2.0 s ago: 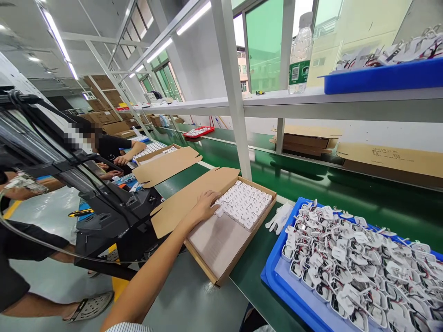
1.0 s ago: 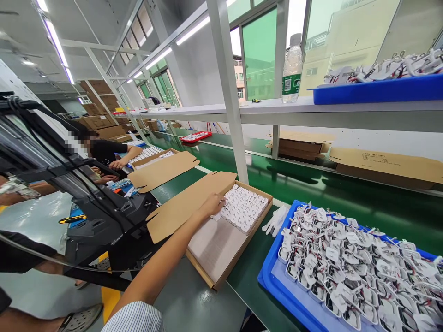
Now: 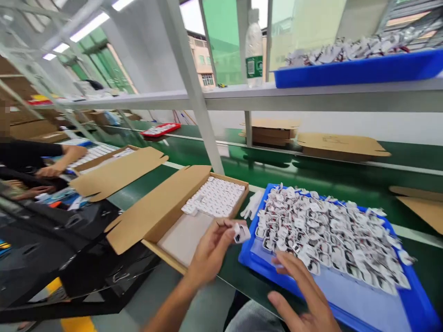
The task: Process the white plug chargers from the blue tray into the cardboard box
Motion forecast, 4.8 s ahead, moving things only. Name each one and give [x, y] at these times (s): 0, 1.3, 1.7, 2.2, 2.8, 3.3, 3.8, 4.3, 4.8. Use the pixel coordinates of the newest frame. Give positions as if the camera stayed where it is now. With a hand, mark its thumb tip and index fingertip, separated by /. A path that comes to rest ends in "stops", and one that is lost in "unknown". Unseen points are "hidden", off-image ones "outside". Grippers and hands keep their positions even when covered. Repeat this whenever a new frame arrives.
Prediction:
white plug charger: [241, 232] [288, 277] [286, 280] [298, 294] [298, 292] [292, 287] [286, 286] stops
left hand: [232, 227]/[233, 227] [287, 292]/[294, 271] [284, 295]/[291, 272] [295, 307]/[306, 283] [291, 301]/[304, 281] [286, 301]/[301, 280] [282, 299]/[288, 276] [283, 298]/[288, 285] [283, 290]/[288, 275]
right hand: [273, 290]/[274, 254] [304, 303]/[289, 279] [312, 301]/[297, 277] [308, 302]/[300, 287] [309, 304]/[301, 276] [302, 292]/[296, 265] [294, 287]/[291, 261] [295, 291]/[290, 266] [295, 292]/[291, 260]

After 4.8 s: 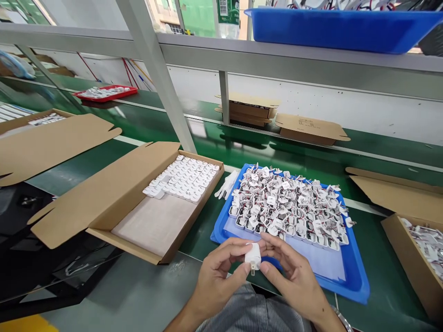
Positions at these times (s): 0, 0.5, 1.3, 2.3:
white plug charger: [253, 256] [251, 257] [244, 251] [245, 255]
left hand: [250, 263]/[255, 250] [247, 265]/[251, 253] [245, 259]/[247, 240] [247, 263]/[251, 246]
right hand: [261, 263]/[260, 235] [258, 261]/[255, 238] [260, 256]/[255, 239] [264, 268]/[247, 258]

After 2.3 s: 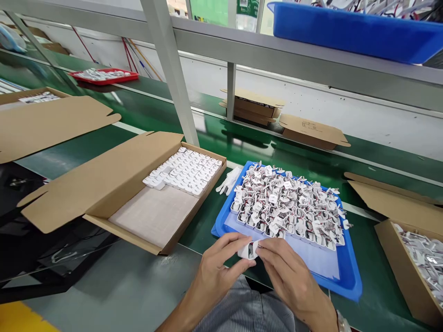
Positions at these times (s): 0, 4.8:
left hand: [250, 258]/[255, 241] [199, 153]/[196, 153]

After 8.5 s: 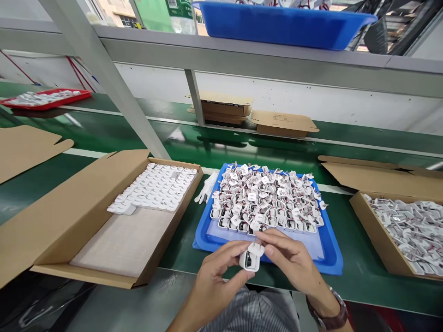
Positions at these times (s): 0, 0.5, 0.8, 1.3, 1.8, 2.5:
right hand: [267, 249]/[254, 234] [262, 269]/[251, 256] [260, 267]/[253, 256] [261, 261]/[254, 240] [257, 255]/[255, 233] [255, 264]/[253, 240]

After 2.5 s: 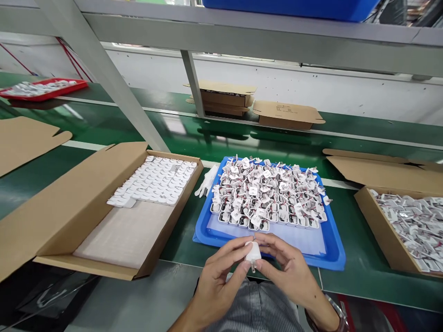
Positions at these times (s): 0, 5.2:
white plug charger: [253, 253] [170, 164]
left hand: [246, 263]/[255, 246] [181, 167]/[181, 162]

